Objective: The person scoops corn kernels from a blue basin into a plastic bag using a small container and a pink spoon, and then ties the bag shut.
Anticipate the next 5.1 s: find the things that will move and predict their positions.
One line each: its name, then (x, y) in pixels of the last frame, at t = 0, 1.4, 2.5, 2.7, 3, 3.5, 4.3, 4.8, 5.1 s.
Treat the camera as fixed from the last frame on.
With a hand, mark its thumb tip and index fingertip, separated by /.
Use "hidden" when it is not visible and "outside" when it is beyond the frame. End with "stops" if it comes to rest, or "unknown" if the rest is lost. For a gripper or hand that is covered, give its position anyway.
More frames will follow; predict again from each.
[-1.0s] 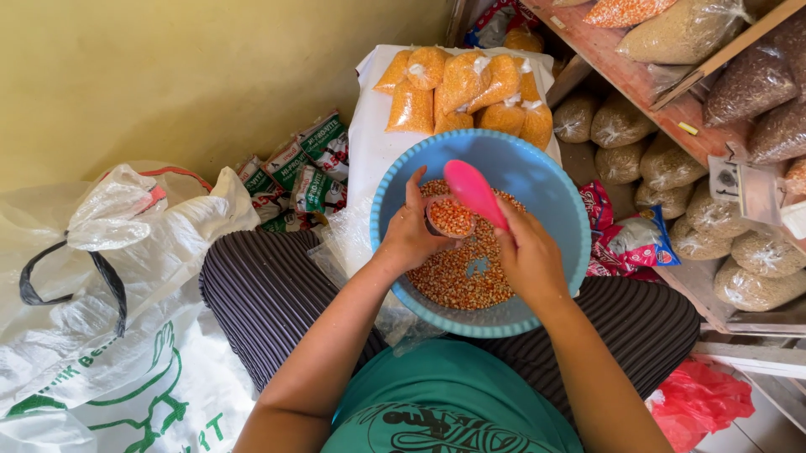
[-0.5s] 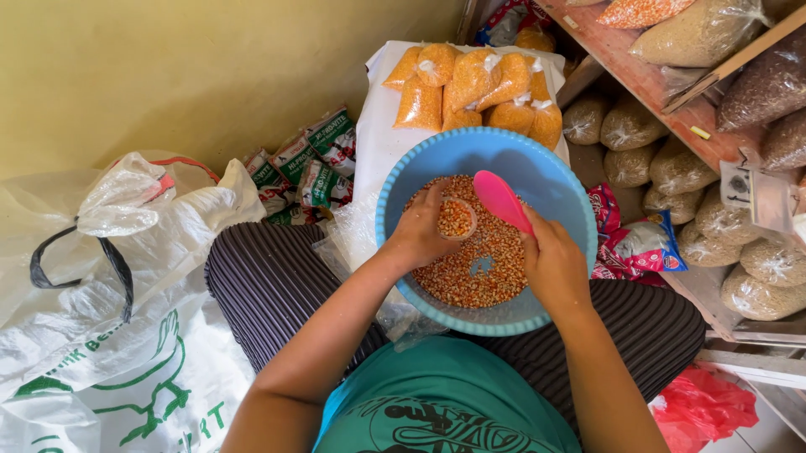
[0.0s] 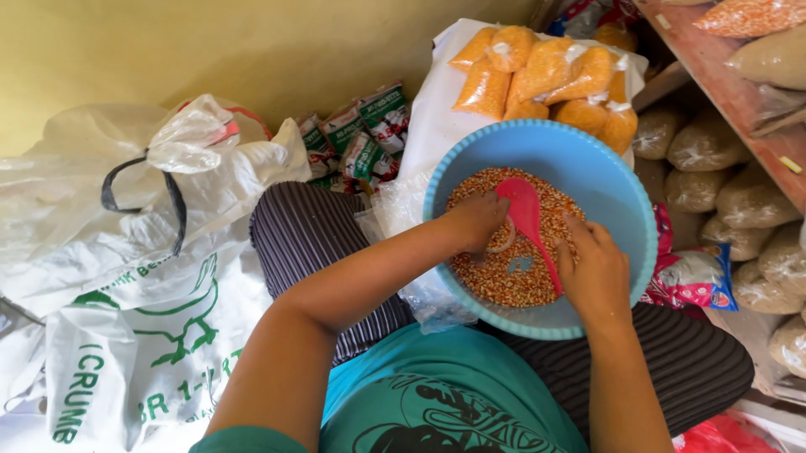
small clear plastic cup: (495, 232) (495, 230) (495, 230) (495, 230) (495, 230) (495, 230) (495, 230) (501, 240) (577, 228)
small clear plastic bag: hidden (391, 232) (524, 175) (521, 175) (535, 189) (527, 208) (518, 197) (499, 193) (503, 183)
left hand: (476, 260)/(500, 211) (398, 190)/(400, 191) (524, 215)/(521, 206) (501, 199)/(511, 197) (514, 212)/(520, 205) (521, 208)/(523, 216) (485, 196)/(527, 204) (469, 190)/(498, 207) (477, 193)/(503, 178)
right hand: (560, 241)/(564, 217) (529, 269)/(529, 242) (530, 235)/(541, 209) (536, 237)/(529, 230) (580, 225)/(573, 225) (570, 229)/(557, 224) (557, 219)/(544, 205) (503, 263)/(506, 213) (554, 258)/(576, 188)

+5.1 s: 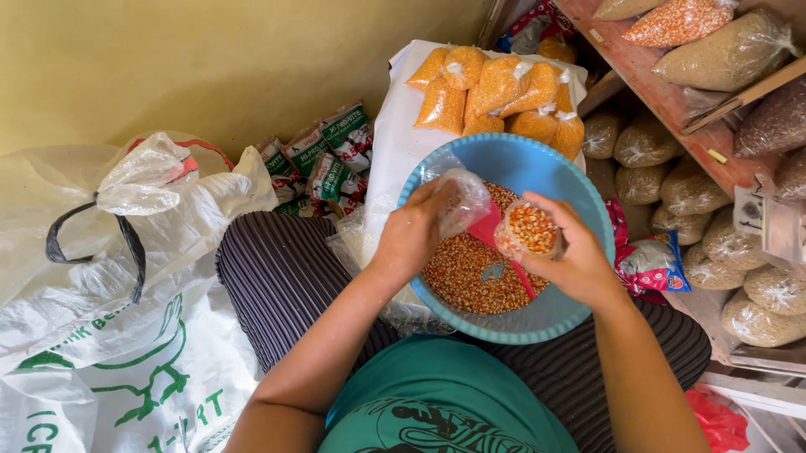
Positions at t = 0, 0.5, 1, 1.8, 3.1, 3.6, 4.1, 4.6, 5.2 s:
pink plastic spoon: (487, 229) (487, 229) (487, 229) (487, 229) (484, 225) (479, 223) (521, 230) (521, 222) (508, 247)
small clear plastic cup: (529, 232) (503, 240) (515, 226) (532, 205) (445, 212) (447, 221) stops
small clear plastic bag: (456, 196) (473, 203) (487, 211) (495, 204) (518, 196) stops
left hand: (432, 208)/(455, 191) (466, 245)/(487, 208) (475, 235)/(490, 202) (488, 207)/(502, 183) (475, 244)/(430, 184) (471, 255)/(441, 192) (457, 248)/(440, 188) stops
right hand: (511, 262)/(523, 194) (489, 275)/(504, 212) (492, 253)/(516, 190) (513, 225)/(534, 165) (502, 259)/(506, 248) (500, 234)/(506, 244) (570, 260)/(556, 238) (557, 252)/(549, 235) (554, 262)/(539, 252)

